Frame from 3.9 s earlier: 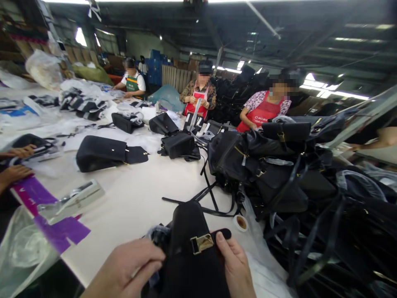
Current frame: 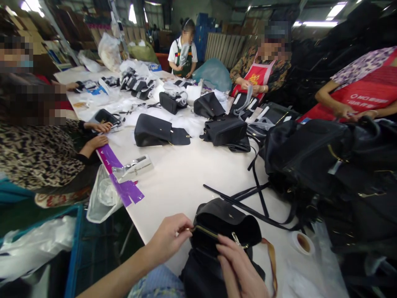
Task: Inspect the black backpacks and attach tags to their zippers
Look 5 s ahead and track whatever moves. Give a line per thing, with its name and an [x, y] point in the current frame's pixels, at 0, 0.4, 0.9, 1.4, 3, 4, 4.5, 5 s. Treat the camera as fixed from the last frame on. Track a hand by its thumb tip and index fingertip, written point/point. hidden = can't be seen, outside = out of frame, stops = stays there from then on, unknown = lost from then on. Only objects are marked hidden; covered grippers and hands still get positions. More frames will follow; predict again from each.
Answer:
small black backpack with gold buckle: [222, 248] [223, 250] [228, 249] [234, 250] [229, 242] hidden [236, 253] [237, 254]
left hand: [190, 233]/[192, 233] [193, 233]/[194, 233] [197, 236]/[197, 235] [197, 239]/[198, 240] [204, 226]/[207, 226] unknown
right hand: [213, 256]/[207, 237] [196, 234]/[193, 240] [201, 239]/[198, 246] [203, 245]/[196, 247] [208, 228]/[207, 236] unknown

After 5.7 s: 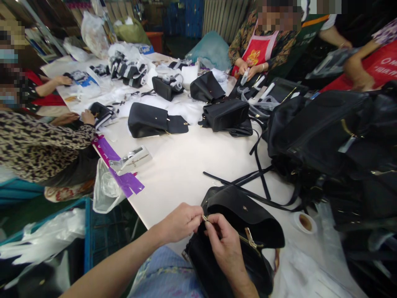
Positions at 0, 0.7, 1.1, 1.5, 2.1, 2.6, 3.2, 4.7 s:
left hand: [199, 219]/[200, 230] [196, 220]/[195, 226] [203, 214]/[203, 219] [199, 218]/[197, 226] [196, 217]/[201, 219] [194, 221]/[198, 229] [202, 216]/[201, 221] [154, 185]/[154, 179]
right hand: [207, 223]/[204, 227] [206, 226]/[203, 230] [209, 222]/[207, 225] [207, 225]/[203, 228] [210, 223]/[206, 227] [207, 228]/[201, 231] [208, 225]/[204, 228] [204, 230]/[199, 236]

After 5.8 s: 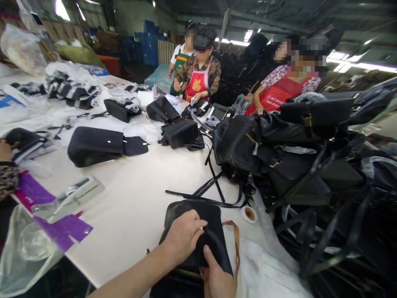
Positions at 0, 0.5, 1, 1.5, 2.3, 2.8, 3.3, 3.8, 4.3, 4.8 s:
small black backpack with gold buckle: [194, 247] [194, 249] [192, 250] [193, 251] [193, 254] [193, 255] [193, 254] [196, 274] [196, 278] [193, 273]
left hand: [200, 228]/[208, 228] [192, 215]/[192, 220] [202, 234]/[210, 235] [201, 231]/[202, 235] [202, 236]/[201, 238] [202, 239]/[198, 241] [202, 223]/[200, 226] [164, 222]/[169, 189] [184, 224]/[188, 222] [182, 205]/[181, 212]
right hand: [207, 252]/[202, 252] [209, 245]/[205, 245] [206, 246]/[204, 251] [208, 247]/[203, 253] [211, 248]/[207, 243] [208, 250]/[205, 248] [210, 249]/[204, 252] [214, 236]/[209, 230] [218, 292]/[213, 289] outside

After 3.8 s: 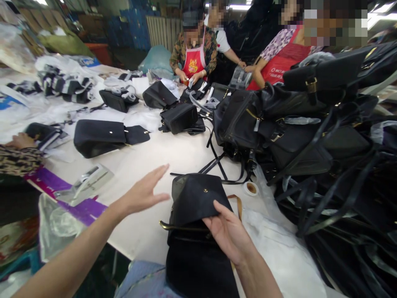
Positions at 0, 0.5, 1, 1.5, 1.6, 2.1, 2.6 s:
small black backpack with gold buckle: [198, 230] [200, 237] [198, 234] [200, 204] [200, 195] [195, 179] [183, 175]
left hand: [169, 195]/[171, 167] [187, 196]/[191, 195] [184, 181]/[184, 187] [173, 200]/[186, 191] [177, 205]/[185, 189] [182, 166]/[182, 173] [155, 170]/[159, 174]
right hand: [214, 201]/[209, 197] [219, 245]/[216, 245] [222, 255]/[222, 255] [228, 203]/[222, 191] [225, 195]/[219, 184] [206, 208]/[209, 195] [192, 180]/[193, 182]

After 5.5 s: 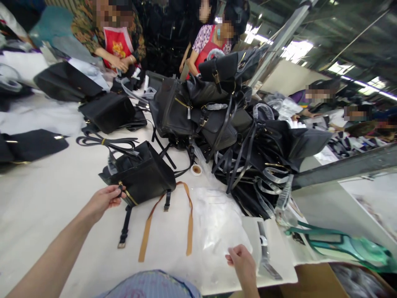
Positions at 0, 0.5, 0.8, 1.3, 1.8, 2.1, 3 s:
small black backpack with gold buckle: [141, 174] [142, 174] [142, 174] [138, 178] [137, 178] [135, 180] [134, 181]
small translucent white tag: hidden hidden hidden [126, 209] [118, 202] stops

